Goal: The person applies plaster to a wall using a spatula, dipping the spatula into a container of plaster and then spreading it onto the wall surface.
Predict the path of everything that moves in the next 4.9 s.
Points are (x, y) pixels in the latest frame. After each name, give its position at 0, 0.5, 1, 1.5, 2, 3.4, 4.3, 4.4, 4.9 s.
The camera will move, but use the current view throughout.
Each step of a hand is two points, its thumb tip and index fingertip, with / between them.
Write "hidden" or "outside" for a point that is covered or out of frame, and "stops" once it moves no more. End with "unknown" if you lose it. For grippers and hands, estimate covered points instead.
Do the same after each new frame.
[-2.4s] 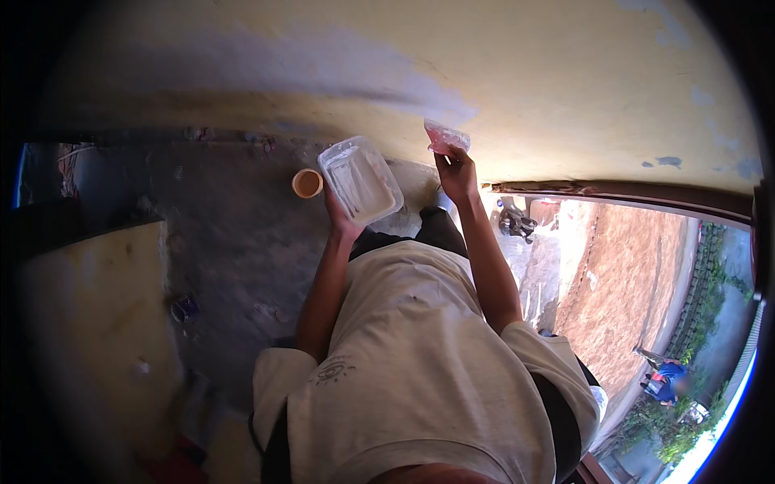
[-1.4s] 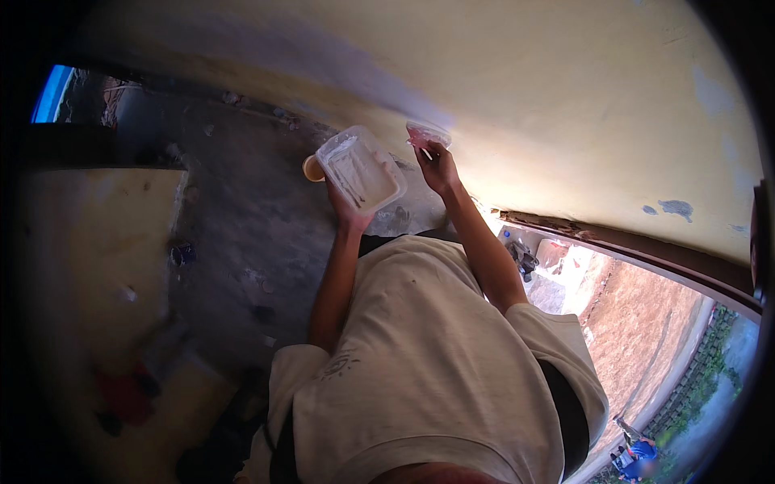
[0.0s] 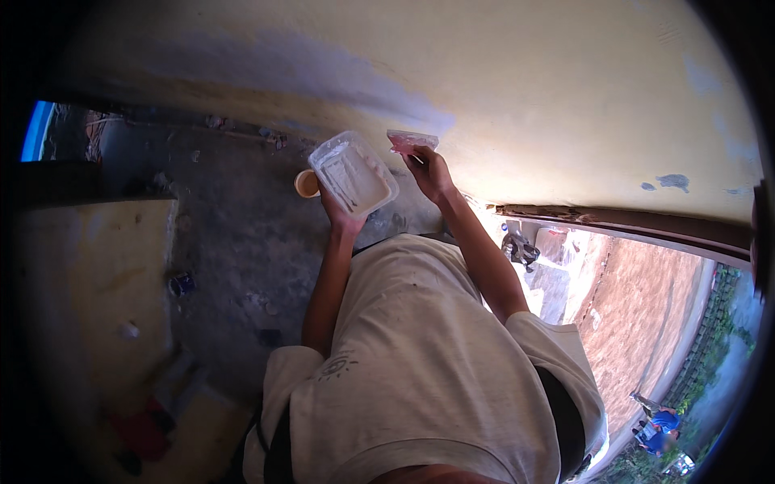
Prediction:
clear plastic plaster container: (354, 174) (355, 182) (362, 175) (359, 178) (359, 178) (356, 177) (369, 176) (370, 175) (376, 165)
red plastic spatula: (412, 144) (462, 101) (426, 128) (435, 144) (472, 105) (442, 107) (381, 173) (385, 167) (388, 163)
left hand: (322, 172)/(348, 153) (324, 178)/(349, 159) (329, 166)/(358, 148) (329, 172)/(353, 154) (327, 169)/(357, 151) (321, 169)/(352, 152) (333, 161)/(370, 148) (333, 160)/(368, 148) (349, 149)/(383, 139)
right hand: (419, 148)/(408, 144) (476, 119)/(465, 111) (428, 133)/(421, 127) (444, 156)/(435, 151) (490, 130)/(478, 119) (460, 114)/(448, 109) (389, 165)/(393, 161) (394, 162)/(399, 153) (402, 153)/(404, 151)

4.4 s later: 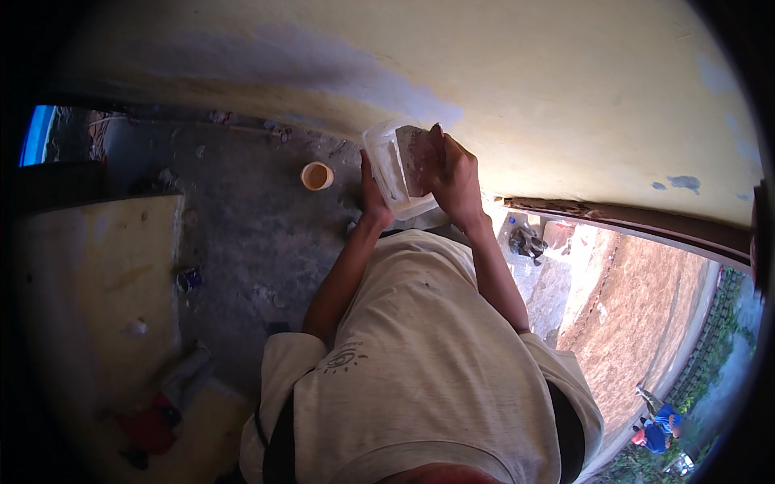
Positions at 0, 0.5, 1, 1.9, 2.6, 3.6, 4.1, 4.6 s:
clear plastic plaster container: (400, 168) (406, 158) (390, 159) (360, 158) (357, 159) (362, 161) stops
red plastic spatula: (419, 160) (420, 157) (445, 162) (461, 109) (445, 104) (470, 95) (424, 125) (482, 107)
left hand: (363, 153)/(397, 142) (380, 142)/(413, 134) (363, 148)/(393, 137) (329, 154)/(354, 137) (326, 154)/(353, 138) (332, 155)/(361, 138) stops
right hand: (428, 155)/(432, 147) (434, 147)/(435, 145) (457, 164)/(449, 153) (474, 120)/(466, 114) (461, 112)/(454, 107) (484, 96)/(471, 93) (428, 128)/(424, 127) (494, 127)/(486, 119)

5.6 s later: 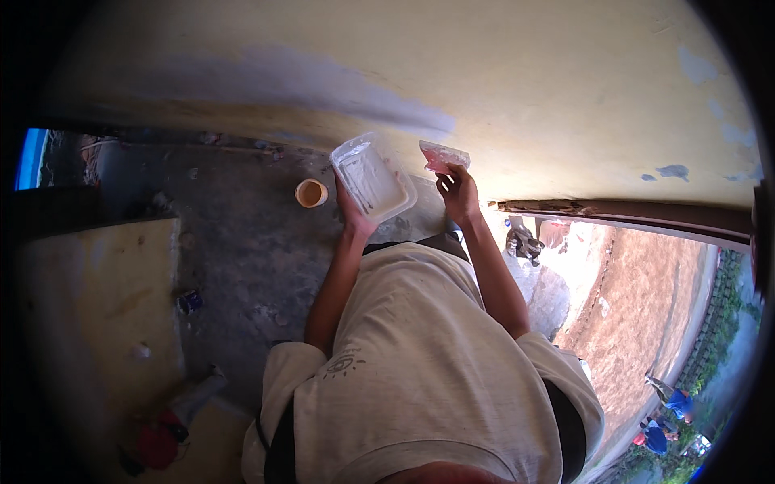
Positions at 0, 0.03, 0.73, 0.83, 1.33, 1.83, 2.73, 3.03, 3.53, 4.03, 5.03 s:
clear plastic plaster container: (373, 178) (372, 178) (381, 177) (382, 179) (382, 182) (382, 170) (328, 187) (333, 191) (338, 190) (345, 188) (357, 197)
red plastic spatula: (444, 159) (442, 162) (396, 167) (389, 176) (395, 171) (419, 163) (433, 140) (462, 119) (434, 142) (477, 136) (394, 178)
left hand: (338, 168)/(370, 152) (338, 168)/(369, 152) (338, 163)/(380, 147) (340, 168)/(382, 151) (344, 170)/(381, 153) (356, 161)/(389, 145) (297, 188)/(322, 168) (303, 193)/(326, 173) (303, 189)/(330, 172) (311, 186)/(337, 166) (320, 186)/(352, 171)
right hand: (455, 166)/(449, 164) (452, 167)/(446, 166) (412, 163)/(416, 165) (402, 170)/(408, 166) (406, 172)/(415, 172) (437, 152)/(428, 151) (443, 142)/(438, 142) (471, 132)/(464, 125) (436, 146)/(431, 145) (483, 147)/(476, 139) (405, 181)/(395, 181)

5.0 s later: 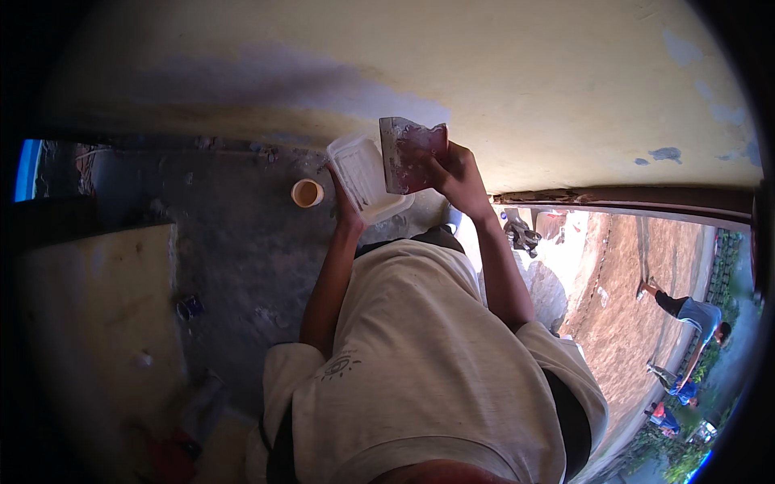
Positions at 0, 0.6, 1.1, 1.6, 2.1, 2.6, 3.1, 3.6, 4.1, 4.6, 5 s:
clear plastic plaster container: (369, 180) (373, 176) (384, 164) (382, 159) (359, 159) stops
red plastic spatula: (413, 155) (382, 170) (403, 153) (425, 149) (445, 152) (449, 119) (434, 147) (453, 97) (418, 140) (443, 83) (442, 150)
left hand: (334, 170)/(363, 156) (338, 163)/(377, 151) (349, 149)/(389, 138) (354, 150)/(383, 137) (329, 158)/(354, 141) (321, 166)/(349, 149) (324, 164)/(352, 147) (325, 163)/(356, 146) (320, 165)/(344, 149) (322, 160)/(349, 143) (321, 158)/(351, 142)
right hand: (423, 157)/(414, 157) (390, 168)/(391, 148) (411, 153)/(411, 134) (439, 151)/(433, 144) (452, 159)/(445, 153) (456, 120)/(447, 118) (439, 150)/(435, 148) (470, 106)/(461, 99) (418, 145)/(414, 144) (460, 93)/(448, 85) (449, 156)/(445, 154)

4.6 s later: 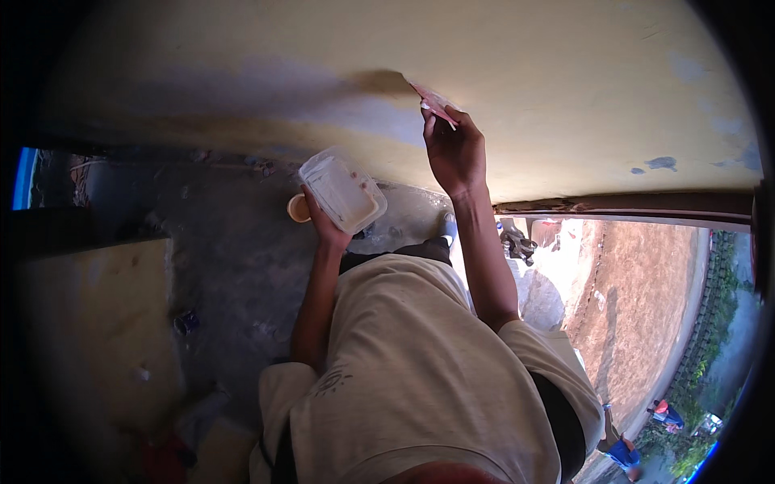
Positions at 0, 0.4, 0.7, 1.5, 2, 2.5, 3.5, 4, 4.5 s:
clear plastic plaster container: (343, 191) (345, 192) (349, 191) (349, 193) (350, 195) (341, 193) (347, 198) (378, 189) (381, 192)
red plastic spatula: (434, 103) (437, 173) (429, 155) (413, 161) (447, 103) (397, 163) (392, 181) stops
left hand: (306, 188)/(336, 168) (305, 187)/(337, 167) (311, 185)/(341, 169) (309, 187)/(342, 169) (309, 188)/(342, 168) (304, 190)/(336, 172) (310, 188)/(347, 174) (339, 172)/(381, 161) (345, 175)/(380, 163)
right hand: (452, 113)/(439, 104) (444, 179)/(439, 177) (432, 162)/(426, 158) (411, 170)/(407, 163) (466, 112)/(454, 104) (400, 167)/(394, 164) (406, 184)/(404, 178) (402, 185)/(405, 179) (404, 177)/(407, 176)

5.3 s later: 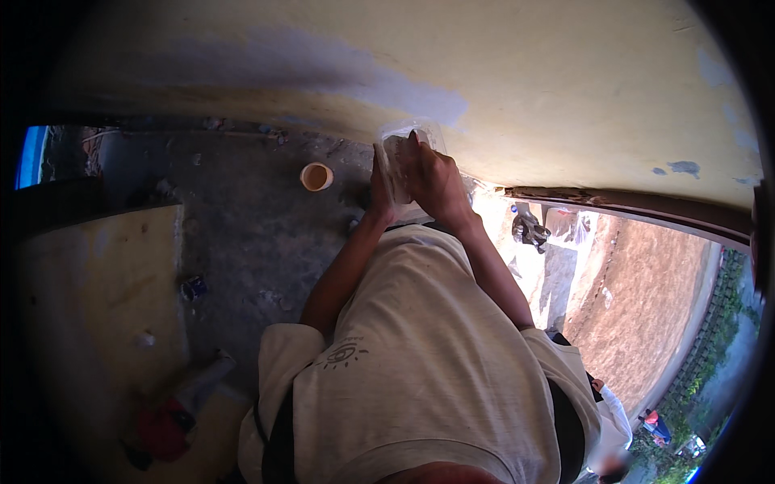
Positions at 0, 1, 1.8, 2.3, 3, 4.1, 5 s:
clear plastic plaster container: (408, 169) (403, 165) (408, 163) (410, 162) (365, 162) (367, 176) (372, 174)
red plastic spatula: (403, 167) (400, 163) (424, 154) (445, 159) (464, 150) (467, 131) (458, 117)
left hand: (374, 151)/(405, 142) (370, 145)/(407, 139) (381, 145)/(412, 136) (381, 144)/(415, 138) (339, 155)/(363, 140) (340, 167)/(366, 152) (341, 165)/(370, 151)
right hand: (413, 165)/(413, 147) (410, 163)/(411, 148) (428, 159)/(431, 152) (462, 160)/(457, 164) (467, 153)/(464, 153) (475, 133)/(471, 131) (470, 117)/(461, 113)

